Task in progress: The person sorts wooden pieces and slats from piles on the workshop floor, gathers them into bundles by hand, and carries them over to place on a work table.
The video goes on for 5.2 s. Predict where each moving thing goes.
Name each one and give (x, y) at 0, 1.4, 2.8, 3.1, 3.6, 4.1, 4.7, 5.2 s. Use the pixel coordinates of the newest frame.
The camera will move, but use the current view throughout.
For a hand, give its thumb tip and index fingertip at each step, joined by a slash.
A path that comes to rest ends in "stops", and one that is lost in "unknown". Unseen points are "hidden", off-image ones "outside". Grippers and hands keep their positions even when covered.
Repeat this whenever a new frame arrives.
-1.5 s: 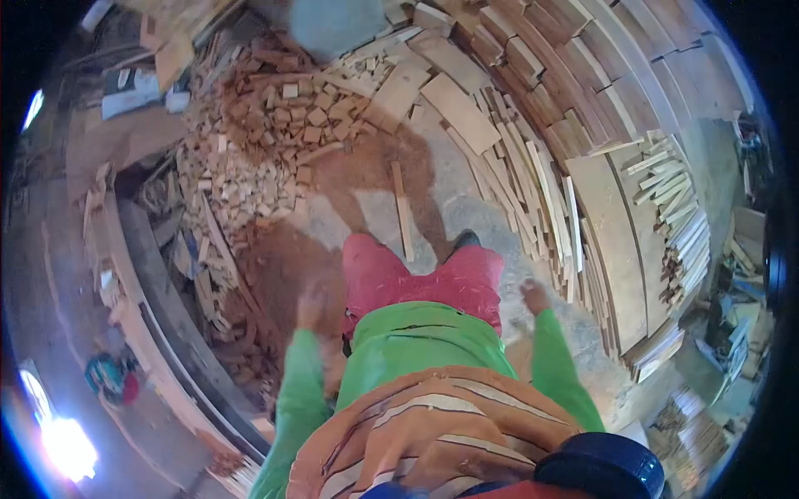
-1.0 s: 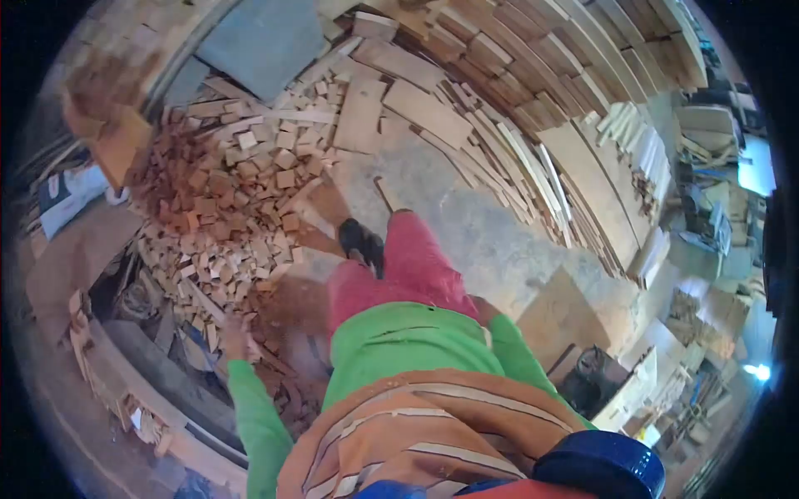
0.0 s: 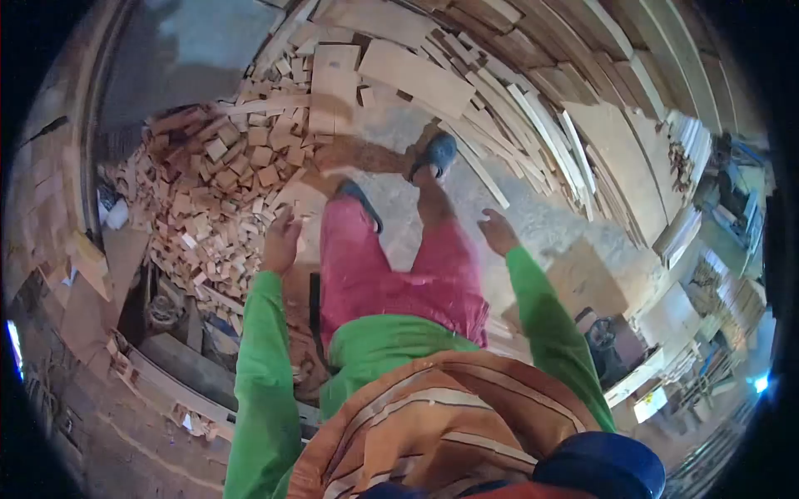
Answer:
wide wooden board with a dark knot: (333, 91) (332, 87) (326, 33) (352, 21) (349, 19) (364, 1) outside outside
wide plain wooden board: (416, 77) (397, 77) (391, 50) (391, 50) hidden hidden hidden hidden
left hand: (296, 225)/(289, 210) (328, 128)/(315, 123) (317, 55)/(324, 50) (348, 53)/(358, 54) (360, 33)/(364, 32) (354, 13)/(361, 12) (312, 106)/(311, 93) (300, 107)/(297, 104)
right hand: (478, 228)/(479, 214) (430, 88)/(437, 76) (446, 88)/(456, 76) (443, 88)/(453, 76) (397, 63)/(400, 54) (397, 36)/(399, 30) (401, 64)/(411, 54) (387, 61)/(396, 45)

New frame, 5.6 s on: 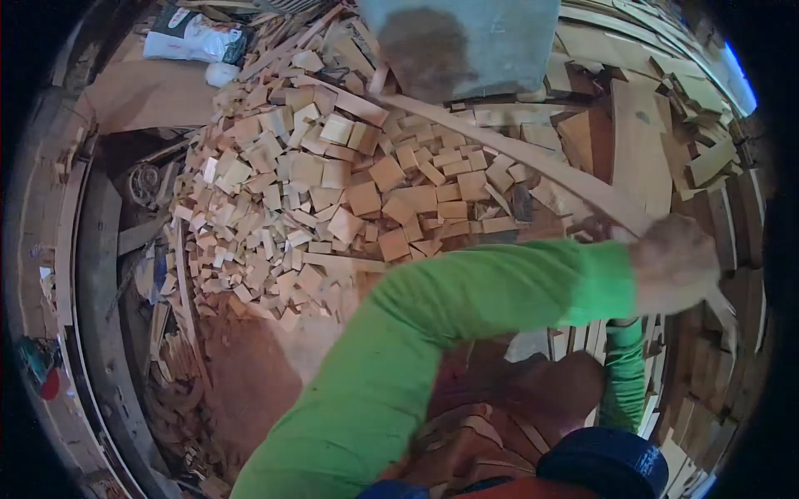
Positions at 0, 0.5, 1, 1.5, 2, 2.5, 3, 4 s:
long thin wooden strip: (562, 172) (559, 169) (598, 128) (527, 117) (413, 103) (336, 95) (370, 112) (319, 241)
long flat pinkish wooden strip: (187, 293) (187, 293) (187, 293) (187, 293) (187, 293) (182, 273) (177, 264) (183, 239)
left hand: (696, 287)/(703, 266) (607, 243)/(621, 166) (487, 238)/(491, 197) (276, 318)/(263, 294) (253, 349)/(253, 346) (209, 285)/(201, 282) (184, 296)/(174, 294) (276, 223)/(283, 186)
right hand: (593, 275)/(613, 241) (665, 183)/(656, 163) (677, 151)/(667, 140) (639, 126)/(629, 116) (653, 155)/(637, 130) (536, 270)/(557, 233) (550, 431)/(581, 402) (384, 210)/(367, 190)

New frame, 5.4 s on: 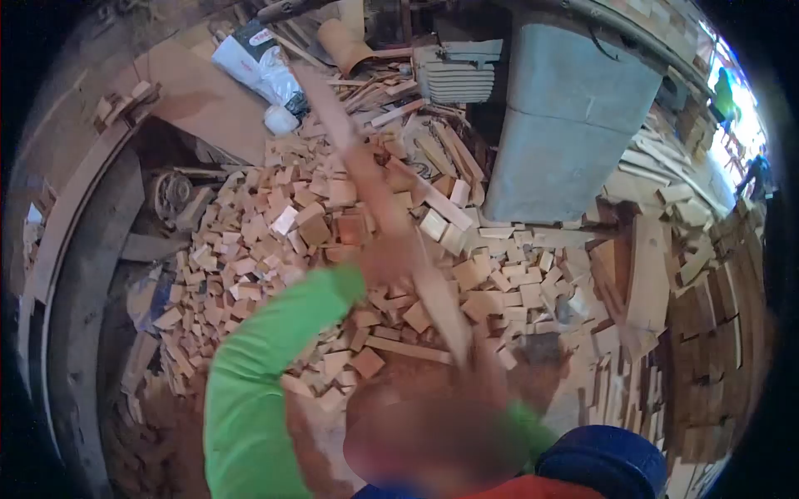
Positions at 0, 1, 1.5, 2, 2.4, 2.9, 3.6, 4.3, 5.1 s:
pale square wooden slat: hidden (592, 435) (592, 435) (592, 435) (606, 429) (574, 451) outside stops
bundle of short wooden slats: hidden hidden hidden hidden (616, 434) (616, 434) (580, 459) (582, 477) (570, 446)
left hand: (421, 276)/(442, 264) (440, 340)/(446, 322) (479, 367)/(494, 349) (489, 374)/(497, 353) (516, 382)/(531, 359) (601, 385)/(618, 372) (591, 425)/(594, 414) (598, 466)/(602, 463) (636, 430)/(660, 419)
right hand: (456, 359)/(471, 325) (598, 403)/(606, 387) (581, 433)/(595, 419) (610, 418)/(620, 406) (614, 424)/(632, 416) (577, 467)/(600, 465) (567, 479)/(577, 473) outside (634, 493)/(653, 488)

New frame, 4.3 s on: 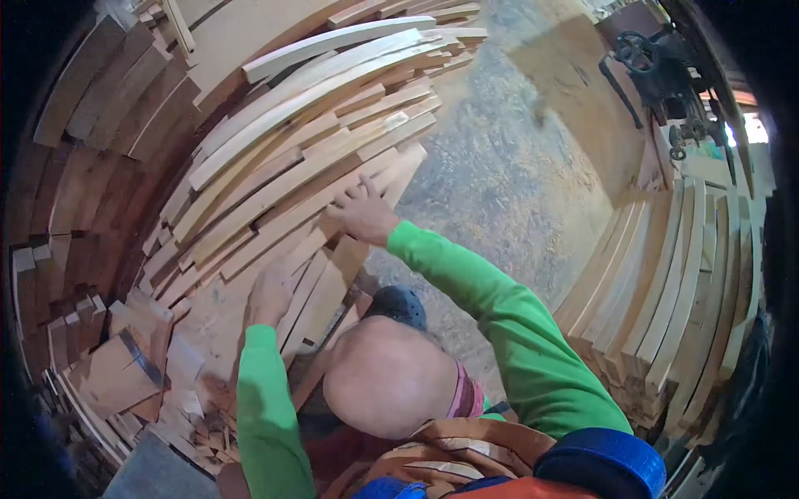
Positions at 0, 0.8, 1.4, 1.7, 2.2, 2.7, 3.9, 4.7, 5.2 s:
bundle of long wooden slats: (300, 106) (289, 129) (285, 168) (304, 223) (233, 204) (211, 173) stops
bundle of short wooden slats: (318, 268) (296, 323) (296, 323) (296, 323) (296, 323) (296, 323) (312, 301) (251, 206) (281, 205)
left hand: (289, 280)/(281, 261) (208, 257)/(171, 218) (214, 270)/(194, 246) (229, 330)/(206, 309) (170, 307)/(137, 284) (211, 358)/(184, 327) (280, 360)/(263, 323) (232, 280)/(191, 229) (251, 298)/(240, 258)
right hand: (343, 218)/(336, 208) (293, 123)/(271, 85) (286, 169)/(259, 140) (263, 237)/(243, 233) (199, 248)/(172, 245) (196, 201)/(173, 180) (339, 317)/(339, 323) (298, 190)/(290, 197) (316, 216)/(308, 221)

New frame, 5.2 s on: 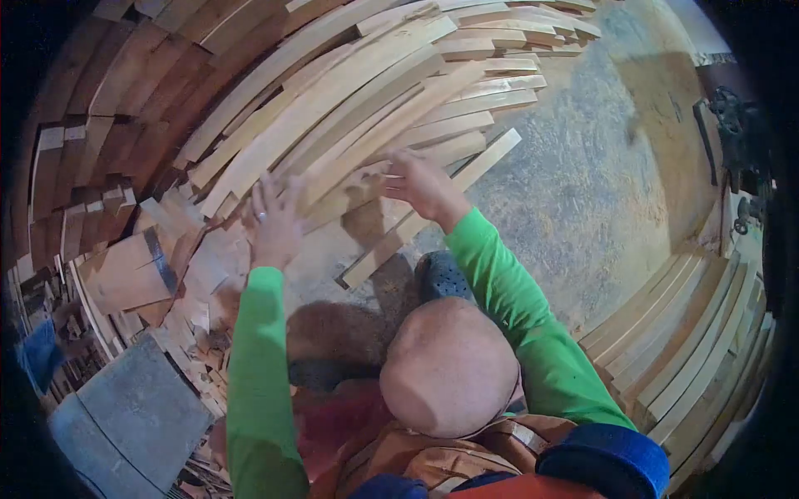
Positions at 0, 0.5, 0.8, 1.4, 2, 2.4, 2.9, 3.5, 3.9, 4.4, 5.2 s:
pale square wooden slat: (431, 210) (439, 193) (426, 197) (371, 155) (356, 83) (354, 92) (354, 92) hidden hidden hidden hidden
bundle of short wooden slats: (362, 131) (343, 146) (343, 146) (343, 146) (362, 127) (342, 141) stops
pinkish square wooden slat: hidden hidden hidden hidden hidden (458, 126) (483, 114) (585, 173) (537, 184) (554, 193) (545, 211)
left hand: (297, 223)/(299, 178) (364, 266)/(351, 228) (353, 262)/(355, 235) (303, 209)/(289, 161) (318, 167)/(293, 116) (321, 164)/(304, 110) (306, 163)/(296, 123) (309, 180)/(300, 132) (334, 231)/(315, 191) (381, 258)/(370, 214) unknown
right hand: (397, 153)/(386, 157) (442, 185)/(453, 183) (445, 181)/(463, 169) (458, 121)/(467, 103) (428, 82)/(425, 67) (433, 111)/(440, 89) (536, 122)/(539, 106) (636, 254)/(644, 249) (556, 285)/(564, 273) (573, 267)/(541, 257) (528, 281)/(513, 276)

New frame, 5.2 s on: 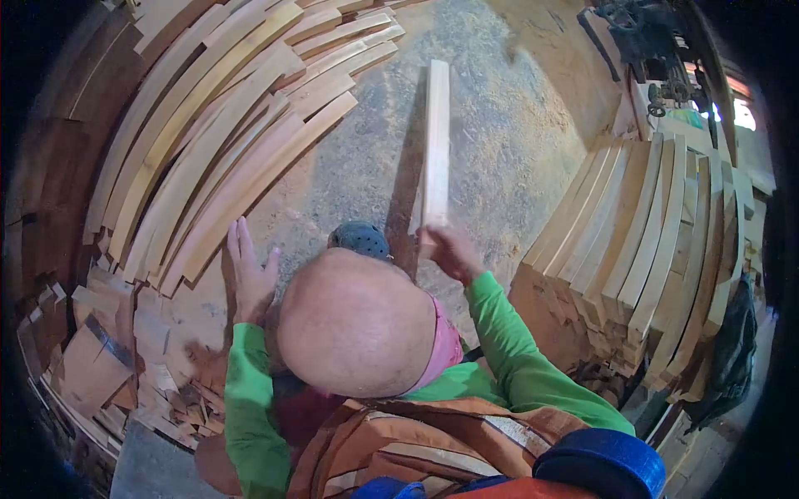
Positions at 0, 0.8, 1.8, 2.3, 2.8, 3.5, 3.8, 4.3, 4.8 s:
pinkish square wooden slat: (436, 150) (408, 150) (360, 103) (303, 91) (151, 121) (149, 129) stops
tan wooden slat: (262, 175) (262, 175) (262, 175) (262, 175) (262, 175) (217, 198) (203, 185) (211, 177) (211, 177)
flat tan wooden slat: hidden hidden hidden hidden hidden (138, 296) (138, 296) (187, 284) (158, 278)
right hand: (440, 221)/(425, 222) (396, 194)/(408, 182) (355, 112)/(329, 102) (359, 180)/(349, 146) (189, 119)/(160, 90) (262, 176)/(259, 154) (243, 175)/(241, 153) (335, 141)/(339, 143) (304, 125)/(312, 103)

